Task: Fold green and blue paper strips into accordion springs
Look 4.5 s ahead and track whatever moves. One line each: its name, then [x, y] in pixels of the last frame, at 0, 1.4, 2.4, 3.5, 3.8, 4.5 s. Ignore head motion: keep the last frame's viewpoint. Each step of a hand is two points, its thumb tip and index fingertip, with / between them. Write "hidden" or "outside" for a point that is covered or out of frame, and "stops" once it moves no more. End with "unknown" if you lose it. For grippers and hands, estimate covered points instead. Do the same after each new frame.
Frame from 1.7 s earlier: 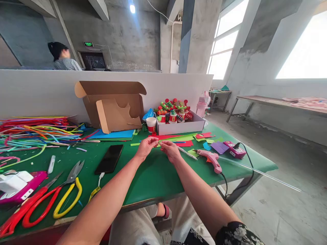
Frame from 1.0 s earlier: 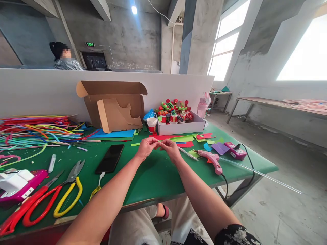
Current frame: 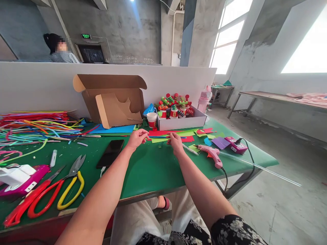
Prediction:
green and blue folded paper spring: [148, 137] [156, 136] [158, 138] [158, 138] [155, 134] [131, 126]
left hand: [150, 133]/[148, 136] [155, 137]/[153, 134] [159, 139]/[158, 136] [156, 138]/[155, 138] [151, 133]/[150, 134] [136, 126]/[132, 128]
right hand: [168, 133]/[166, 133] [160, 138]/[159, 135] [158, 139]/[159, 140] [160, 136]/[162, 138] [162, 132]/[163, 137] [154, 141]/[154, 146]

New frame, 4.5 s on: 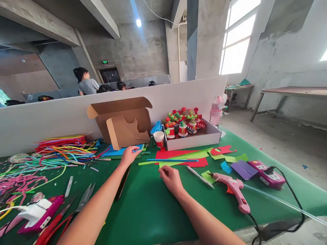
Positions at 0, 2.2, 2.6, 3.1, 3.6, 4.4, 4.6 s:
green and blue folded paper spring: [136, 150] [145, 153] stops
long blue paper strip: [171, 161] hidden [173, 160] [172, 149] [169, 164] [165, 177] [160, 183]
long green paper strip: [161, 162] [161, 162] [171, 161] [161, 155] [168, 180] [175, 190] [182, 189]
left hand: [142, 149]/[139, 151] [166, 161]/[168, 163] [170, 159]/[172, 159] [166, 152]/[170, 149] [177, 153]/[175, 163] [157, 152]/[161, 156] [154, 151]/[157, 155]
right hand: [159, 169]/[159, 175] [175, 151]/[172, 155] [190, 145]/[188, 148] [191, 145]/[188, 148] [181, 148]/[171, 155] [161, 165]/[160, 176] [167, 156]/[164, 161]

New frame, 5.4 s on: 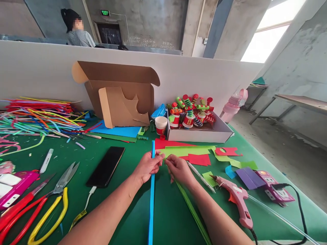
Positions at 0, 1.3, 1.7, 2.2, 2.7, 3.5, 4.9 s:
long blue paper strip: [152, 191] [130, 158] [154, 180] [153, 189] [149, 190] [148, 197] [196, 220]
long green paper strip: [186, 198] [156, 145] [169, 137] [177, 180] [165, 191] [161, 200] [129, 205]
left hand: [168, 154]/[161, 156] [126, 134]/[121, 138] [152, 145]/[147, 147] [164, 153]/[161, 158] [158, 145]/[160, 151] [173, 165]/[171, 174] [163, 157]/[160, 160]
right hand: [164, 159]/[168, 165] [196, 143]/[192, 144] [177, 149]/[173, 151] [174, 156]/[170, 163] [155, 177]/[157, 188] [167, 155]/[161, 159] [222, 181]/[226, 181]

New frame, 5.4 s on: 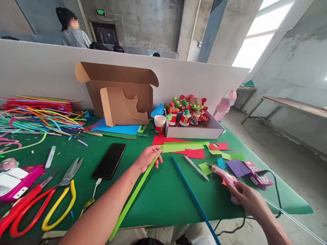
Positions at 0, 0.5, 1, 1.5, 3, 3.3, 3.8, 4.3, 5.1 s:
long green paper strip: [134, 195] [134, 193] [142, 191] [148, 191] [143, 192] stops
pink hot glue gun: [228, 180] [210, 161] [194, 152] [190, 156] [213, 177] [217, 178] [229, 178] [222, 174] [216, 176]
small green paper square: [205, 169] [188, 149] [168, 146] [164, 150] [161, 176] stops
left hand: [165, 149]/[162, 153] [165, 149]/[161, 154] [164, 147]/[160, 150] [162, 147]/[158, 149] [159, 147]/[157, 149] [161, 149]/[158, 151] stops
right hand: [224, 183]/[234, 195] [210, 165]/[204, 166] [189, 154]/[185, 160] [188, 160]/[185, 166] [217, 179]/[218, 187] [218, 183]/[215, 189] [224, 180]/[222, 188] [215, 173]/[221, 188] [160, 179]/[162, 169]

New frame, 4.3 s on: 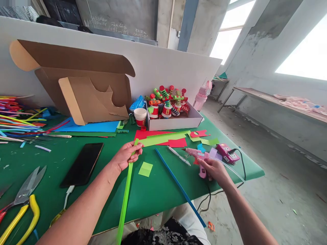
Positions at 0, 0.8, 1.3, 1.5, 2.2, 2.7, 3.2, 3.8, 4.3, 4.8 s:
small green paper square: [146, 169] [145, 169] [144, 171] [145, 171] [146, 169] [145, 170] [181, 132] [195, 135] stops
small blue paper scrap: [201, 148] [201, 148] [201, 148] [201, 148] [201, 148] [201, 148] [201, 148] [201, 148] [200, 147] [200, 135]
right hand: [196, 157]/[201, 169] [145, 172]/[147, 162] [142, 174]/[140, 168] [143, 173]/[141, 169] [148, 172]/[143, 169] [148, 172]/[147, 164] [178, 135]/[179, 132] [207, 146]/[208, 147] [203, 145]/[202, 144] [203, 141]/[210, 148]

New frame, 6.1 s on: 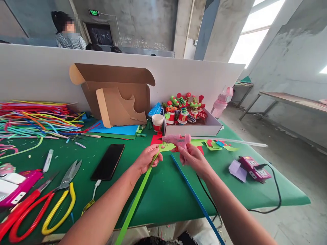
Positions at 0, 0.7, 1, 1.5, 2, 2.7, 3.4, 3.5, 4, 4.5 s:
pink hot glue gun: [179, 142] [178, 146] [178, 147] [178, 147] [178, 147] [219, 157] [224, 161] [226, 163] [225, 169] [219, 168]
right hand: [178, 145]/[175, 151] [177, 153]/[181, 158] [177, 153]/[180, 159] [177, 154]/[179, 158] [176, 154]/[180, 157] [216, 161]/[216, 169] [224, 164]/[221, 173] [224, 165]/[224, 174] [218, 170]/[229, 185] [198, 171]/[200, 174]

